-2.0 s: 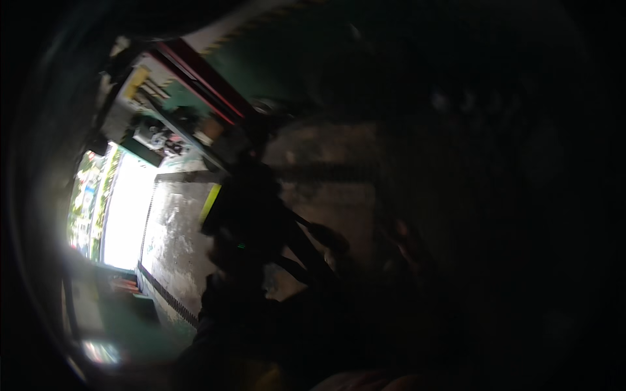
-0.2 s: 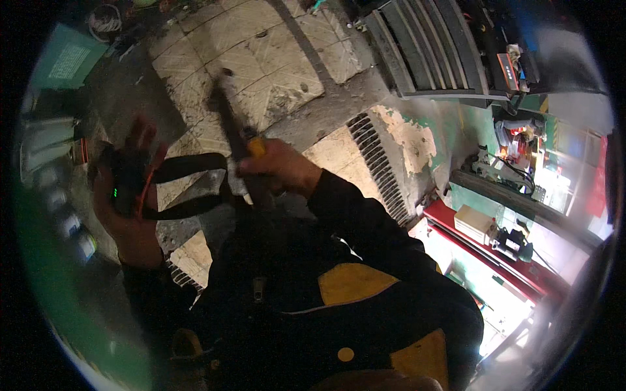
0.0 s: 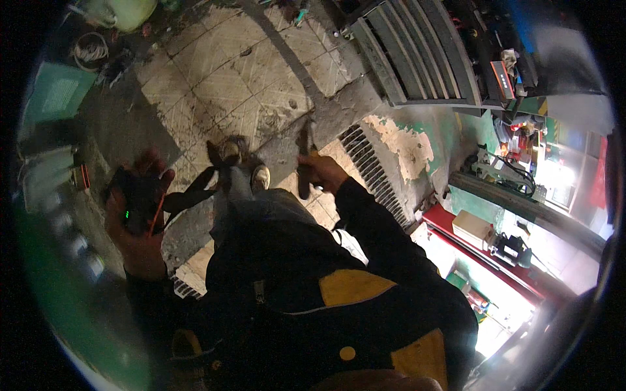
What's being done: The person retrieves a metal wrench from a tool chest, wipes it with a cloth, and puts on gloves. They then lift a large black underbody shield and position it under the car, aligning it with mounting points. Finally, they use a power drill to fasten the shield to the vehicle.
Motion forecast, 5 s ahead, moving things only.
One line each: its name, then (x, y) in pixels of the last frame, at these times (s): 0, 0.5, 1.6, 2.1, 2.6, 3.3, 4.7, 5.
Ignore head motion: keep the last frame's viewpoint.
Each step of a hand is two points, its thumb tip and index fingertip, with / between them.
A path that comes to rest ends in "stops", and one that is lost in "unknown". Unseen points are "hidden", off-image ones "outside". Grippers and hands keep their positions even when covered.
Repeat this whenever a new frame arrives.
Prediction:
black and orange headlamp with strap: (140, 203) (295, 8) (367, 50) (375, 50) (358, 61) (347, 65) (366, 77) (359, 80)
long metal wrench and yellow-handled screwdriver: (306, 161) (404, 128) (430, 71) (425, 66) (399, 63) (363, 64) stops
left hand: (108, 195)/(133, 164) outside (371, 43)/(369, 47) (378, 44)/(378, 48) (361, 55)/(361, 60) (352, 61)/(350, 65) (373, 79)/(368, 78) (368, 81)/(360, 79)
right hand: (301, 158)/(304, 168) (397, 147)/(392, 155) (451, 92)/(453, 94) (437, 78)/(435, 84) (413, 83)/(413, 83) (375, 87)/(373, 80) (372, 93)/(374, 93) (369, 88)/(372, 89)

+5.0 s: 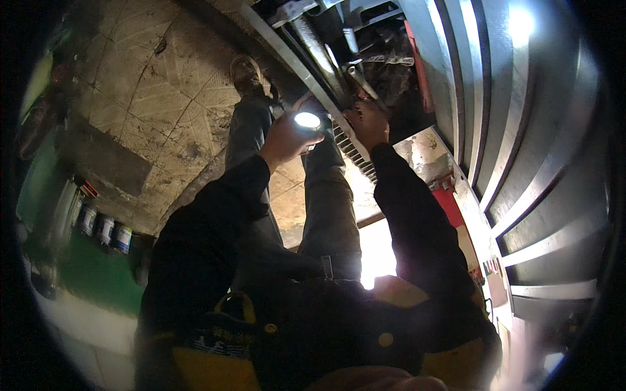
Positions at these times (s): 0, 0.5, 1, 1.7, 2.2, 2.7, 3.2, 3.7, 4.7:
black and orange headlamp with strap: (308, 127) (305, 134) (295, 138) (244, 157) (205, 244) (305, 374) (207, 274) (248, 195) (253, 186)
long metal wrench and yellow-handled screwdriver: (328, 74) (325, 71) (324, 71) (372, 57) (372, 57) (372, 57) (372, 57) (372, 57) (354, 65)
left hand: (324, 136)/(316, 116) (320, 145)/(316, 130) (309, 149)/(306, 138) (265, 168)/(262, 157) (232, 248)/(225, 206) (341, 380)/(349, 356) (241, 287)/(232, 260) (262, 193)/(258, 179) (269, 188)/(263, 174)
right hand: (346, 113)/(355, 109) (340, 111)/(347, 99) (340, 114)/(348, 98) (360, 175)/(364, 166) (406, 168)/(404, 163) (401, 199)/(407, 194) (374, 127)/(387, 117) (371, 119)/(371, 101) (391, 121)/(396, 111)

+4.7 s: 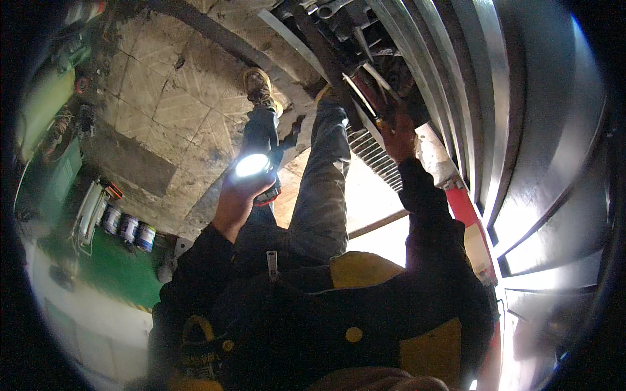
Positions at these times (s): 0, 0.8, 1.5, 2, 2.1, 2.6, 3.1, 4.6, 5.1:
black and orange headlamp with strap: (258, 176) (271, 163) (403, 317) hidden hidden hidden hidden hidden hidden
dirty white work glove: (553, 328) (553, 328) (553, 328) (553, 328) (553, 328) (553, 328) (546, 343) (518, 349) (478, 346)
dirty white work glove: (553, 328) (553, 328) (553, 328) (553, 328) (553, 328) (553, 328) (538, 345) (516, 349) (475, 346)
left hand: (271, 177)/(267, 167) (281, 169)/(279, 160) (397, 346)/(422, 308) unknown
right hand: (384, 120)/(389, 110) (374, 104)/(381, 93) (404, 337)/(418, 265) unknown

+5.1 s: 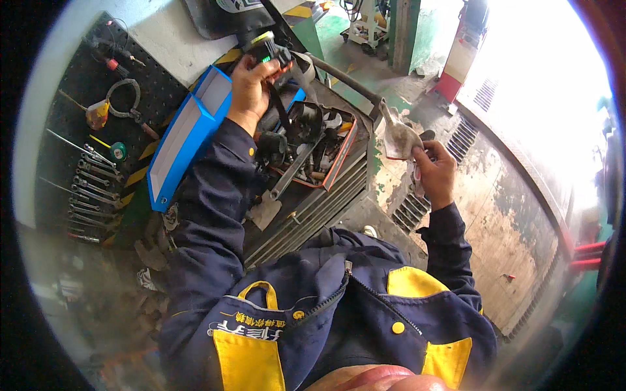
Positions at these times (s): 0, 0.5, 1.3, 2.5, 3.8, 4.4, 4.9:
black and orange headlamp with strap: (267, 52) (267, 85) (287, 96) hidden hidden hidden hidden
dirty white work glove: (399, 137) (385, 143) (384, 157) (442, 300) (466, 378) (473, 386) outside
dirty white work glove: (401, 140) (388, 147) (387, 162) (438, 302) (464, 378) (478, 383) outside
left hand: (273, 60)/(274, 51) (278, 86)/(272, 82) (295, 107)/(278, 90) (429, 319)/(446, 297) (463, 381)/(465, 378) (463, 390)/(467, 388) outside
right hand: (416, 149)/(417, 149) (404, 155)/(404, 155) (403, 171)/(404, 169) (444, 307)/(450, 301) (446, 385)/(463, 383) (468, 383)/(470, 382) outside

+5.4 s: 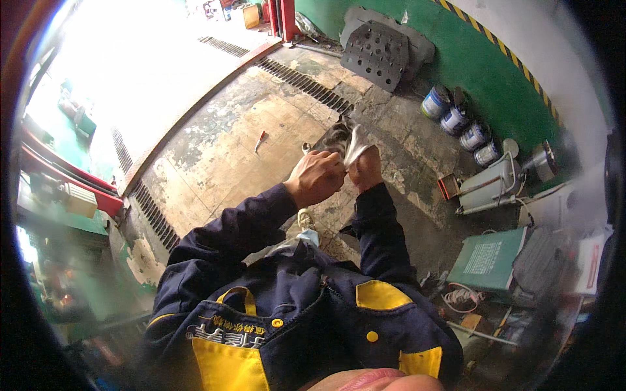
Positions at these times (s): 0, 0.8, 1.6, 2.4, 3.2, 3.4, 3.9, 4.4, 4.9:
dirty white work glove: (350, 142) (302, 82) (281, 106) (269, 133) (212, 107) (215, 125) (223, 174) (225, 249) (229, 324)
dirty white work glove: (313, 152) (290, 93) (246, 112) (241, 137) (213, 125) (219, 154) (243, 192) (247, 289) (246, 337)
red-handled bent pry tool: (260, 142) (260, 142) (260, 142) (260, 137) (191, 118) (192, 138) (221, 206) (238, 275) (246, 331)
left hand: (342, 178)/(336, 175) (317, 105)/(313, 101) (240, 106)/(245, 113) (234, 143)/(236, 139) (211, 129)/(208, 130) (221, 153)/(220, 157) (239, 195)/(234, 198) (254, 289)/(249, 290) (248, 329)/(245, 336)
right hand: (347, 136)/(347, 133) (295, 88)/(287, 84) (271, 112)/(275, 112) (264, 137)/(267, 136) (208, 120)/(207, 125) (210, 139)/(209, 142) (232, 190)/(235, 188) (241, 260)/(241, 262) (248, 327)/(250, 333)

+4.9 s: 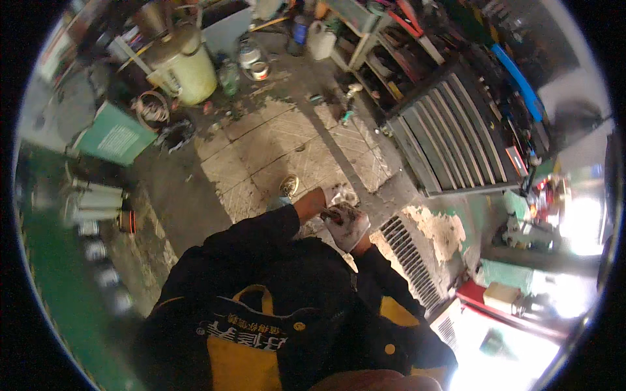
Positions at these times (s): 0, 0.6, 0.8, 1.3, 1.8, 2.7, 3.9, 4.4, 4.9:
dirty white work glove: (347, 227) (387, 135) (400, 132) (418, 139) (448, 150) (450, 142) (463, 146) (427, 133) (418, 133)
dirty white work glove: (338, 197) (384, 94) (397, 87) (417, 119) (424, 105) (418, 97) (421, 105) (428, 95) (420, 86)
red-handled bent pry tool: (331, 215) (379, 89) (398, 86) (421, 92) (461, 125) (472, 110) (485, 125) (435, 87) (442, 86)
left hand: (336, 201)/(343, 192) (384, 96)/(392, 96) (393, 82)/(406, 86) (417, 119)/(420, 126) (429, 99)/(440, 104) (418, 78)/(432, 95) (429, 84)/(441, 101) (434, 90)/(441, 96) (434, 88)/(440, 90)
right hand: (326, 219)/(329, 208) (369, 118)/(372, 115) (382, 113)/(386, 112) (401, 125)/(405, 117) (438, 126)/(444, 124) (443, 119)/(445, 119) (462, 123)/(469, 122) (415, 112)/(436, 101) (410, 112)/(411, 108)

